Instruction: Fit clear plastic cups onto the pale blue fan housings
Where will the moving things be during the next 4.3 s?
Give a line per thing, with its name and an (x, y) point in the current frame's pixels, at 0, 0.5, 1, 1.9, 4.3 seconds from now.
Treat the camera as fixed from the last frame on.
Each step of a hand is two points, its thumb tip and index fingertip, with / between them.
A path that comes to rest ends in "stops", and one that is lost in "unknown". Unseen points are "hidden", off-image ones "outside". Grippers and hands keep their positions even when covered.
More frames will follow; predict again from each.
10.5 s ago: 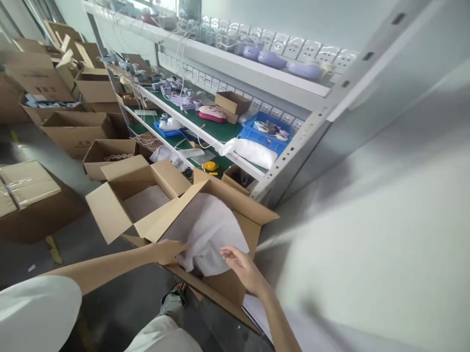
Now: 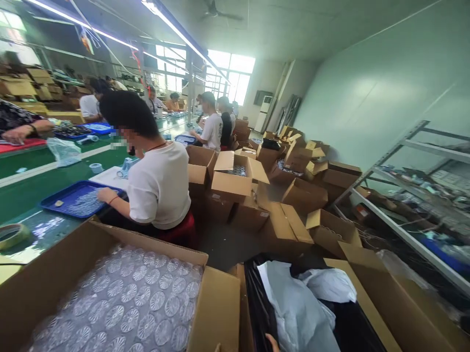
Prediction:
cardboard box of clear plastic cups: hidden hidden (79, 328) (77, 331) (105, 328)

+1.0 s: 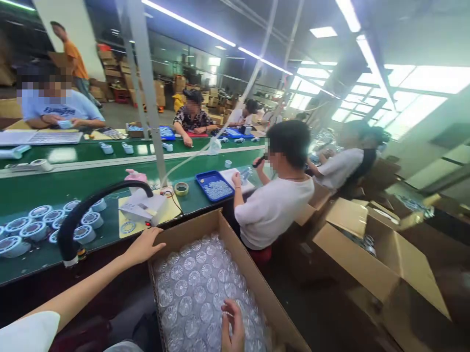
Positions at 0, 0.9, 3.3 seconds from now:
cardboard box of clear plastic cups: (206, 288) (194, 277) (210, 300)
left hand: (164, 242)/(164, 232) (151, 250)/(164, 252) (109, 302)/(138, 292)
right hand: (228, 313)/(223, 303) (211, 214)/(214, 213) (295, 282)/(294, 292)

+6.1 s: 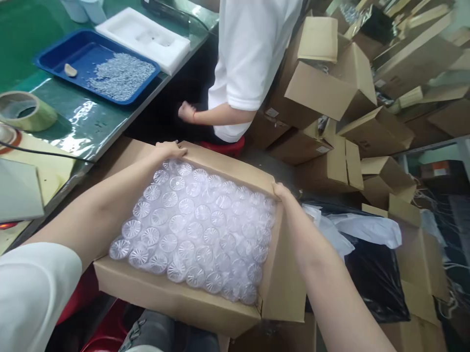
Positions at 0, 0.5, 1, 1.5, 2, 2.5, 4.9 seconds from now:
cardboard box of clear plastic cups: (200, 233) (197, 224) (202, 219) (202, 224) stops
clear plastic film sheet: hidden hidden hidden (211, 233) (198, 228) (195, 224) (214, 245)
left hand: (187, 150)/(181, 146) (193, 147)/(184, 145) (207, 225)/(208, 202) (188, 316)/(196, 285) (161, 281)/(178, 275) (201, 233)/(205, 220) (223, 229)/(222, 225)
right hand: (269, 178)/(273, 176) (223, 310)/(226, 288) (227, 310)/(224, 296) (204, 238)/(206, 216) (213, 218)/(215, 213) (222, 229)/(226, 223) (222, 242)/(219, 243)

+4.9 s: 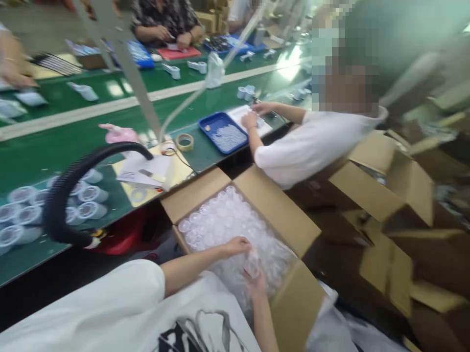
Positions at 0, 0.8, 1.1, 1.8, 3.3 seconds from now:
clear plastic film sheet: (244, 256) (253, 252) (251, 251) (247, 248) (238, 251)
left hand: (255, 249)/(253, 247) (239, 240)/(237, 237) (234, 238)/(232, 233) (244, 230)/(242, 226) (237, 233)/(235, 231)
right hand: (251, 257)/(248, 258) (281, 248)/(283, 247) (282, 250)/(282, 248) (267, 253)/(267, 251) (236, 266)/(239, 265)

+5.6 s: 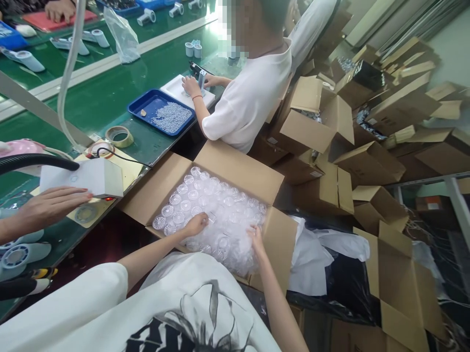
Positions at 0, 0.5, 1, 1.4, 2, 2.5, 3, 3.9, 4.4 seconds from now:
clear plastic film sheet: (224, 233) (224, 235) (218, 234) (216, 232) (226, 230) (218, 231) (214, 228) (202, 233) (207, 237)
left hand: (210, 223)/(209, 220) (205, 230)/(206, 222) (203, 230)/(202, 224) (199, 236)/(197, 230) (215, 224)/(213, 224) (192, 212)/(189, 210) (203, 209)/(201, 206) (185, 238)/(183, 233) (185, 234)/(184, 230)
right hand: (247, 225)/(247, 225) (243, 228)/(242, 228) (234, 220)/(234, 218) (227, 216)/(229, 214) unknown

